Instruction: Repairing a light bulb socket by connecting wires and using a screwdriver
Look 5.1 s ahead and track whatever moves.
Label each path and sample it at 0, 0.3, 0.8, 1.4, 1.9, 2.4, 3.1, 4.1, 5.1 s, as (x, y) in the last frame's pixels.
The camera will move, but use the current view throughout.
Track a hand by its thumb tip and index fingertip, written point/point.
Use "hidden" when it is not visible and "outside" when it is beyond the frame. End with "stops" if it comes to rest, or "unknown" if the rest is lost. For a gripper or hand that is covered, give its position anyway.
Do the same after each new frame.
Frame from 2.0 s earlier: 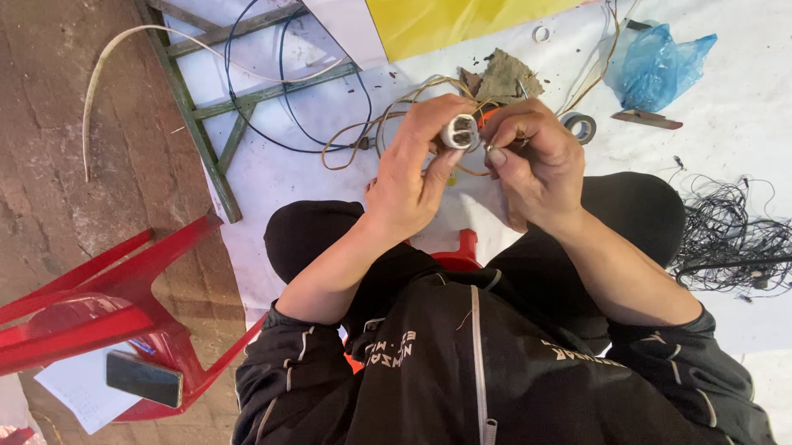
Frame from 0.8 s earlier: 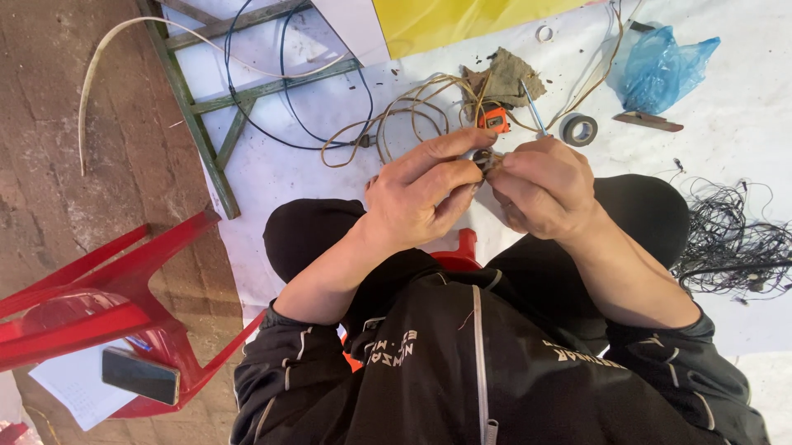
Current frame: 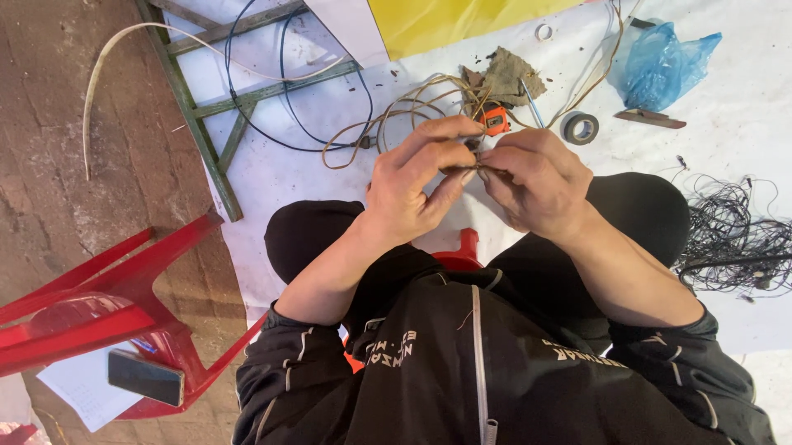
white light bulb socket: (471, 147) (470, 139) (470, 132) (464, 133) (472, 166) (471, 166) (470, 172) (455, 162) (390, 181)
blue and orange screwdriver: (537, 114) (537, 114) (537, 114) (537, 114) (537, 114) (537, 114) (537, 114) (537, 114) (543, 139)
tan electrical wire: (427, 104) (423, 98) (424, 94) (423, 93) (425, 104) (422, 104) (423, 107) (428, 103) (439, 133)
left hand: (471, 161)/(475, 161) (467, 152)/(473, 146) (467, 148)/(475, 137) (467, 147)/(463, 123) (476, 171)/(480, 152) (477, 180)/(479, 141) (470, 186)/(476, 149) (465, 182)/(468, 140) (400, 194)/(395, 162)
right hand: (483, 169)/(487, 153) (480, 154)/(488, 134) (476, 151)/(495, 126) (472, 157)/(485, 139) (473, 170)/(474, 164) (482, 180)/(481, 168) (483, 184)/(481, 173) (478, 166)/(478, 163) (547, 162)/(552, 151)

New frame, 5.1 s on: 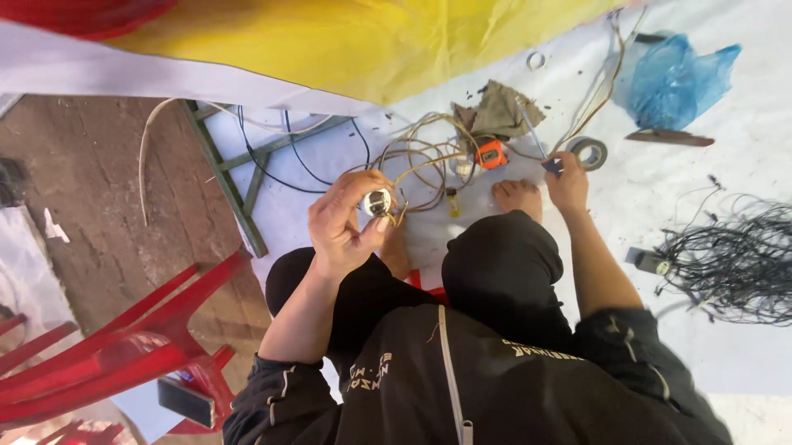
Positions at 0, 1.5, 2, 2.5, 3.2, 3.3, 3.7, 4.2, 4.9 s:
white light bulb socket: (377, 201) (375, 153) (404, 198) (411, 210) (419, 207) (420, 208) (423, 211) (424, 210) (387, 170)
blue and orange screwdriver: (541, 147) (551, 138) (489, 157) (492, 165) (483, 207) (482, 212) (480, 229) (488, 216) (429, 140)
tan electrical wire: (423, 155) (422, 136) (411, 131) (415, 133) (416, 134) (416, 134) (415, 134) (414, 134) (405, 140)
left hand: (388, 214)/(382, 183) (375, 160)/(386, 135) (418, 216)/(410, 181) (419, 220)/(419, 199) (421, 213)/(420, 208) (421, 217)/(421, 210) (424, 216)/(423, 211) (428, 219)/(428, 214) (397, 182)/(389, 173)
right hand: (548, 169)/(552, 158) (478, 211)/(510, 206) (419, 213)/(426, 201) (423, 218)/(436, 207) (433, 215)/(438, 201) (433, 218)/(441, 204) (433, 219)/(440, 207) (434, 218)/(443, 208) (444, 197)/(458, 130)

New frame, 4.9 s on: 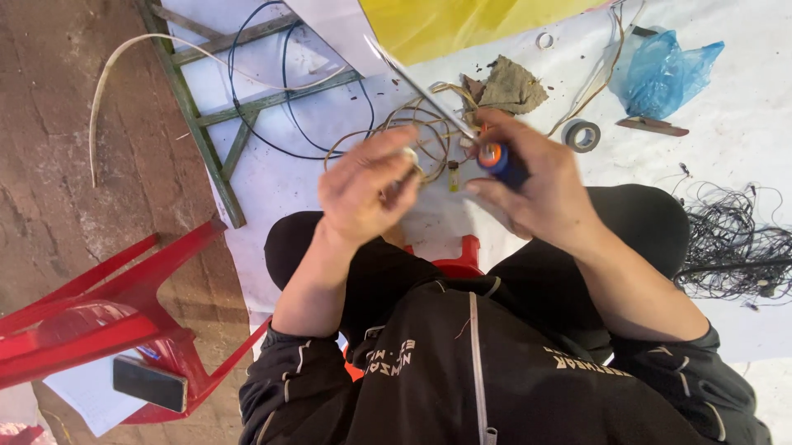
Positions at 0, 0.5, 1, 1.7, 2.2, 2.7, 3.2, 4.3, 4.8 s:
white light bulb socket: (407, 157) (332, 132) (345, 136) (349, 133) (348, 130) (346, 129) (325, 130) (293, 137) (296, 124)
blue and orange screwdriver: (459, 125) (469, 162) (472, 164) (478, 158) (477, 152) (483, 147) (469, 153) (416, 186) (415, 165)
tan electrical wire: (428, 126) (408, 134) (410, 133) stops
left hand: (417, 170)/(410, 160) (355, 139)/(327, 129) (369, 145)/(343, 140) (365, 138)/(345, 136) (367, 135)/(347, 137) (363, 132)/(345, 129) (363, 139)/(313, 105) (256, 124)/(259, 108) (275, 109)/(268, 95)
right hand: (463, 187)/(482, 119) (526, 193)/(505, 163) (529, 192)/(509, 164) (527, 180)/(533, 154) (528, 169)/(523, 131) (528, 161)/(544, 142) (520, 174)/(531, 148) (456, 223)/(451, 184) (458, 200)/(464, 177)

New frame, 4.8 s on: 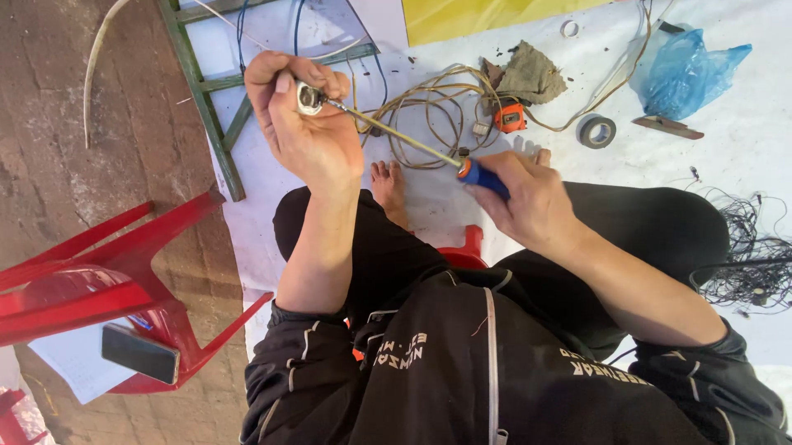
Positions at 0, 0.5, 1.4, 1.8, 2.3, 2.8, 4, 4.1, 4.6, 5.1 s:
white light bulb socket: (308, 98) (310, 100) (319, 101) (324, 101) (313, 97) (306, 96) (306, 90) (307, 90) (308, 87) (308, 83)
blue and orange screwdriver: (428, 150) (428, 148) (435, 158) (444, 138) (439, 135) (437, 134) (434, 135) (435, 134) (436, 133) (439, 126)
left hand: (286, 79)/(280, 63) (290, 84)/(288, 71) (304, 83)/(304, 75) (306, 84)/(306, 76) (290, 83)/(292, 73) (283, 79)/(283, 69) (284, 74)/(281, 62) (284, 74)/(283, 61) (287, 71)/(283, 58) (286, 68)/(282, 54)
right hand: (470, 189)/(479, 165) (473, 180)/(467, 154) (473, 197)/(469, 198) (482, 165)/(492, 140) (486, 170)/(497, 145) (490, 173)/(497, 144) (482, 173)/(498, 135) (487, 177)/(499, 145) (491, 175)/(496, 147) (492, 162)/(502, 133)

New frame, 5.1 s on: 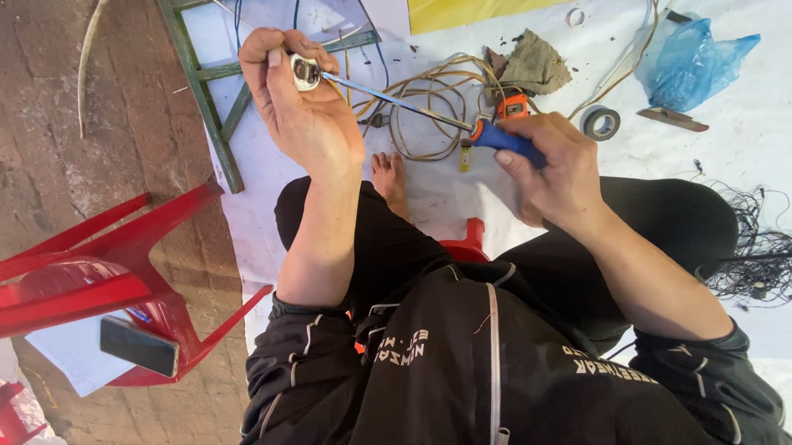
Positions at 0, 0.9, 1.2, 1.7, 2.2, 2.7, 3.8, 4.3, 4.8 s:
white light bulb socket: (304, 72) (313, 69) (314, 69) (319, 69) (319, 68) (327, 65) (325, 59) (387, 96) (435, 124)
blue and orange screwdriver: (441, 117) (440, 126) (441, 124) (438, 128) (432, 139) (434, 142) (485, 140) (514, 124) (517, 115)
tan electrical wire: (434, 96) (436, 97) (435, 96) (436, 97) (436, 96) (437, 96) (437, 93) (447, 94) (471, 102)
left hand: (281, 57)/(277, 42) (288, 51)/(286, 35) (291, 50)/(288, 34) (299, 48)/(297, 30) (302, 48)/(298, 30) (310, 47)/(309, 30) (292, 38)/(303, 19) (373, 63)/(376, 29) (431, 101)/(436, 64)
right hand: (495, 154)/(505, 124) (494, 162)/(498, 136) (485, 168)/(501, 138) (482, 176)/(484, 127) (470, 185)/(460, 151) (465, 194)/(457, 155) (491, 195)/(489, 162) (486, 196)/(507, 160) (474, 171)/(478, 141)

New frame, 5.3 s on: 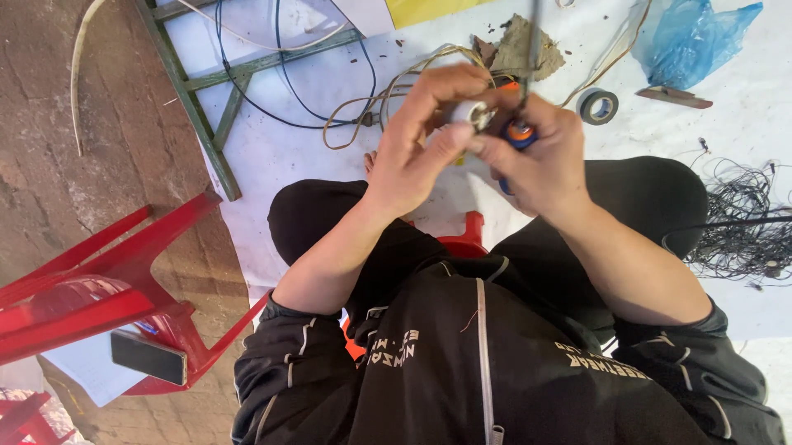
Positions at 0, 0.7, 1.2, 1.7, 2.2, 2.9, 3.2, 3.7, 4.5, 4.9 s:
white light bulb socket: (471, 117) (429, 84) (433, 72) (433, 72) (439, 74) stops
blue and orange screwdriver: (526, 89) (540, 109) (508, 135) (502, 155) (499, 163) (497, 163) (496, 167) (490, 175) (500, 170) (504, 168)
tan electrical wire: (427, 64) (449, 101) (451, 102) (449, 101) (450, 107) stops
left hand: (472, 128)/(482, 89) (419, 74)/(441, 63) (433, 76)/(440, 45) (433, 81)/(437, 43) (442, 86)/(446, 48) (442, 86)/(440, 49) (445, 85)/(439, 47) (447, 91)/(439, 50) (441, 89)/(439, 49) (439, 86)/(439, 48)
right hand: (466, 149)/(475, 107) (520, 123)/(522, 66) (505, 134)/(491, 90) (488, 136)/(477, 85) (481, 136)/(466, 82) (483, 140)/(459, 88) (481, 136)/(464, 81) (473, 138)/(456, 82) (481, 144)/(459, 97) (486, 146)/(462, 96)

